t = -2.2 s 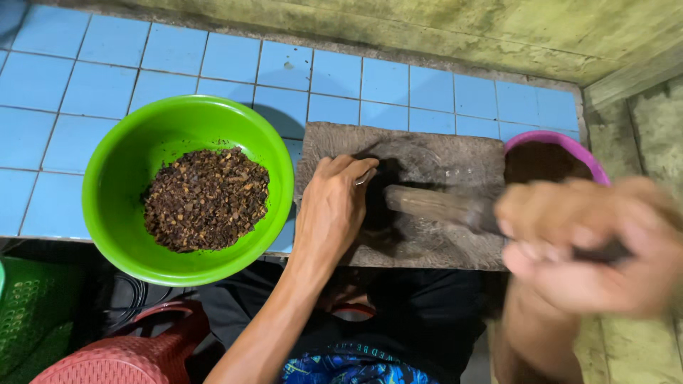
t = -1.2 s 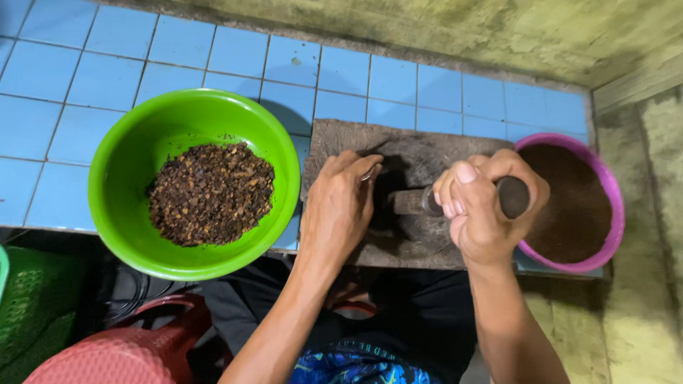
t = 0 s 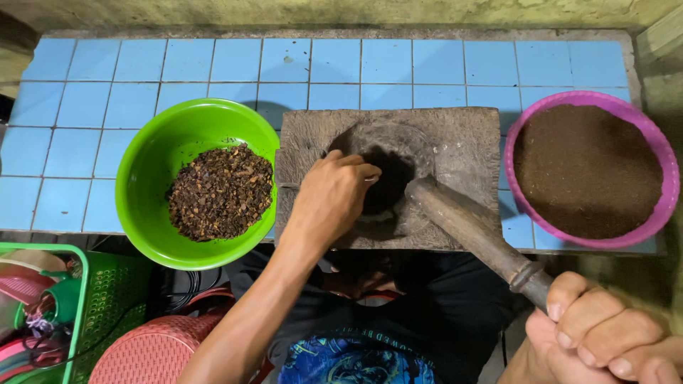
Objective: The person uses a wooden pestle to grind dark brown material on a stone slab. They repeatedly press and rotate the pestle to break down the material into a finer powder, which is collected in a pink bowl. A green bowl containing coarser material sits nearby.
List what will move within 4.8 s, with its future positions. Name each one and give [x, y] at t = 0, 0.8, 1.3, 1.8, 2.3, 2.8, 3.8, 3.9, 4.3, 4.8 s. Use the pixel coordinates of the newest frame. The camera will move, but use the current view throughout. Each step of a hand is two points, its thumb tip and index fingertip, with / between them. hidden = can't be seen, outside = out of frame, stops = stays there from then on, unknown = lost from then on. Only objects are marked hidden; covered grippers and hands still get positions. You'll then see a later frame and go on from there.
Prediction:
wooden pestle: [510, 265] [508, 265] [505, 265] [447, 207] [397, 179] [403, 174] [506, 258] [506, 257] [485, 247] [390, 179]
metal spoon: [371, 179] [362, 165] [365, 192] [324, 169] [322, 169] [323, 167] [368, 180] [366, 165] [346, 189] [320, 169]
left hand: [369, 178]/[378, 174] [366, 163]/[375, 159] [367, 190]/[374, 188] [330, 164]/[338, 151] [328, 165]/[335, 150] [328, 165]/[336, 151] [353, 177]/[377, 169] [352, 166]/[375, 157] [347, 183]/[355, 170] [323, 164]/[338, 159]
right hand: [664, 363]/[616, 368] [644, 362]/[614, 369] [656, 363]/[615, 370] [530, 214]/[526, 248] [429, 145]/[439, 161] [420, 175]/[441, 186] [644, 326]/[598, 338] [637, 322]/[609, 333] [596, 296]/[593, 307] [410, 150]/[425, 163]

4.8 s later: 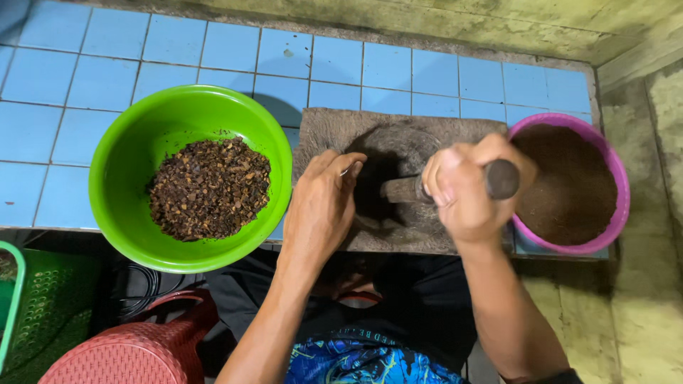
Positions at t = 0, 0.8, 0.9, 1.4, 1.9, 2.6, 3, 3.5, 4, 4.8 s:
wooden pestle: [438, 187] [441, 194] [442, 193] [508, 251] [524, 271] [516, 264] [516, 262] [509, 228] [452, 214] [532, 266]
metal spoon: [347, 171] [345, 170] [345, 170] [366, 180] [385, 189] [388, 184] [382, 181] [347, 167] [354, 168] [376, 182]
left hand: [353, 166]/[363, 161] [351, 164]/[360, 156] [352, 164]/[360, 156] [382, 181]/[381, 188] [388, 189]/[398, 185] [381, 186]/[386, 192] [367, 181]/[387, 173] [358, 163]/[369, 151] [358, 165]/[367, 156] [376, 187]/[380, 188]
right hand: [461, 159]/[476, 173] [459, 199]/[489, 195] [468, 167]/[470, 207] [616, 298]/[584, 309] [634, 348]/[602, 354] [625, 327]/[594, 340] [625, 326]/[594, 341] [603, 260]/[604, 281] [485, 214]/[488, 240] [622, 328]/[620, 346]

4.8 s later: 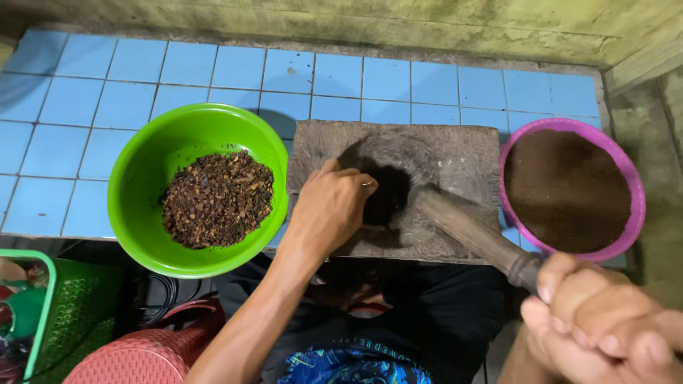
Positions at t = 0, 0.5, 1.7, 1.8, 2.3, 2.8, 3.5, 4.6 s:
wooden pestle: [514, 262] [520, 270] [509, 269] [508, 268] [485, 236] [414, 176] [411, 188] [444, 222]
metal spoon: [368, 185] [392, 170] [386, 194] [387, 179] [351, 167] [346, 167] [345, 165] [367, 169]
left hand: [368, 189]/[373, 190] [376, 173]/[395, 162] [365, 198]/[391, 186] [367, 182]/[394, 169] [345, 171]/[361, 157] [348, 164]/[357, 154] [344, 164]/[354, 150] [349, 180]/[362, 179]
right hand: [602, 323]/[602, 341] [638, 345]/[607, 357] [622, 344]/[597, 358] [621, 346]/[596, 358] [587, 256]/[571, 282] [434, 138]/[438, 156] [469, 154]/[467, 182] [501, 224]/[498, 241]

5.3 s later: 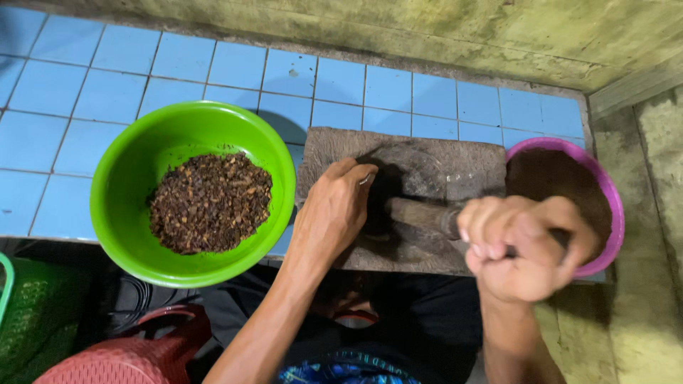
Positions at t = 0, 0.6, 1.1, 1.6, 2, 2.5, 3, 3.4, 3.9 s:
wooden pestle: [459, 224] [475, 228] [496, 257] [506, 277] [502, 280] [503, 279] [501, 274] [500, 273] [497, 266]
metal spoon: [366, 180] [365, 179] [367, 185] [369, 207] [373, 195] [378, 198] [383, 200] [387, 202] [364, 200]
left hand: [364, 181]/[375, 168] [368, 181]/[375, 172] [362, 189]/[374, 181] [369, 209]/[377, 206] [364, 196]/[378, 188] [380, 200]/[386, 205] [378, 217]/[382, 220] [369, 206]/[390, 194] [362, 201]/[371, 182]
right hand: [521, 224]/[519, 236] [541, 238]/[542, 252] [573, 278]/[559, 294] [607, 340]/[589, 345] [614, 340]/[592, 343] [614, 339]/[592, 343] [619, 341]/[592, 342] [623, 341]/[592, 342] [618, 320]/[590, 325]

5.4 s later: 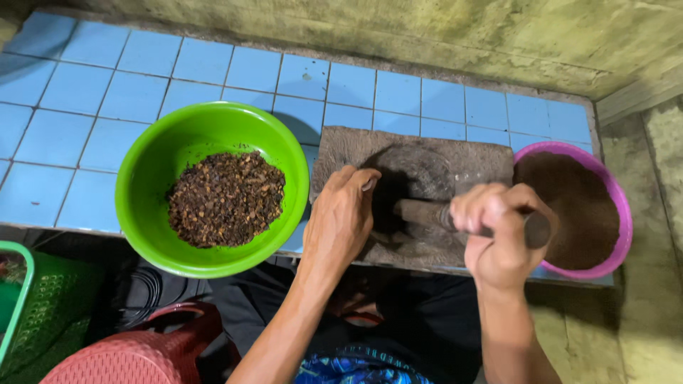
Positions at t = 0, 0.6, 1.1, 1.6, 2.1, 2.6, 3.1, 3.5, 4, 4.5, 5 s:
wooden pestle: [454, 218] [519, 272] [522, 275] [520, 274] [518, 273] [518, 276] [516, 274] [519, 265] [447, 209] [522, 263] [529, 285]
metal spoon: [368, 186] [390, 201] [394, 191] [398, 214] [395, 195] [401, 195] [393, 205] [387, 194] [373, 188] [390, 196] [404, 204]
left hand: [366, 188]/[376, 176] [393, 202]/[393, 198] [384, 191]/[399, 183] [399, 214]/[402, 214] [381, 198]/[399, 190] [388, 197]/[405, 187] [385, 204]/[396, 202] [375, 197]/[394, 183] [377, 184]/[385, 175] [377, 195]/[389, 193] [397, 202]/[408, 199]
right hand: [494, 201]/[496, 219] [629, 329]/[602, 339] [631, 336]/[602, 346] [624, 337]/[598, 348] [617, 337]/[594, 352] [617, 341]/[593, 353] [613, 336]/[592, 352] [623, 316]/[601, 330] [458, 193]/[471, 227] [656, 308]/[617, 324] [655, 350]/[619, 358]

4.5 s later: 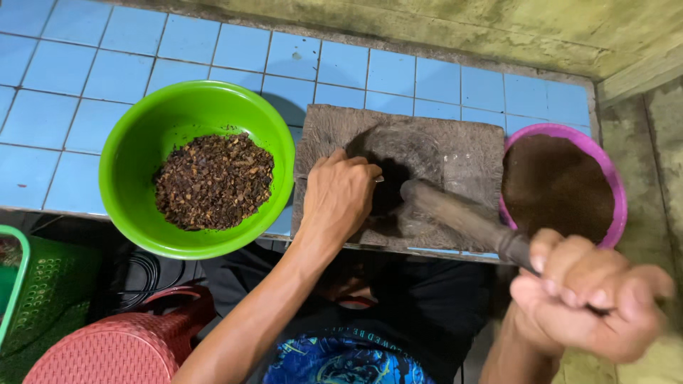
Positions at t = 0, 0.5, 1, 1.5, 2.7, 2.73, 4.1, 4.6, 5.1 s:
wooden pestle: [504, 242] [512, 266] [512, 263] [512, 262] [439, 186] [442, 190] [515, 258] stops
metal spoon: [378, 178] [392, 186] [372, 179] [387, 176] [361, 161] [360, 162] [381, 183] [387, 180] [389, 171]
left hand: [364, 177]/[376, 175] [384, 184]/[396, 181] [362, 182]/[376, 176] [373, 177]/[392, 168] [364, 160]/[373, 153] [364, 160]/[372, 154] [373, 184]/[390, 177] [378, 176]/[387, 181] [376, 171]/[393, 167]
right hand: [632, 285]/[594, 302] [633, 329]/[597, 337] [630, 326]/[597, 341] [629, 325]/[598, 341] [467, 169]/[470, 195] [474, 168]/[474, 193] [644, 318]/[620, 334] [637, 317]/[614, 338] [633, 322]/[612, 341]

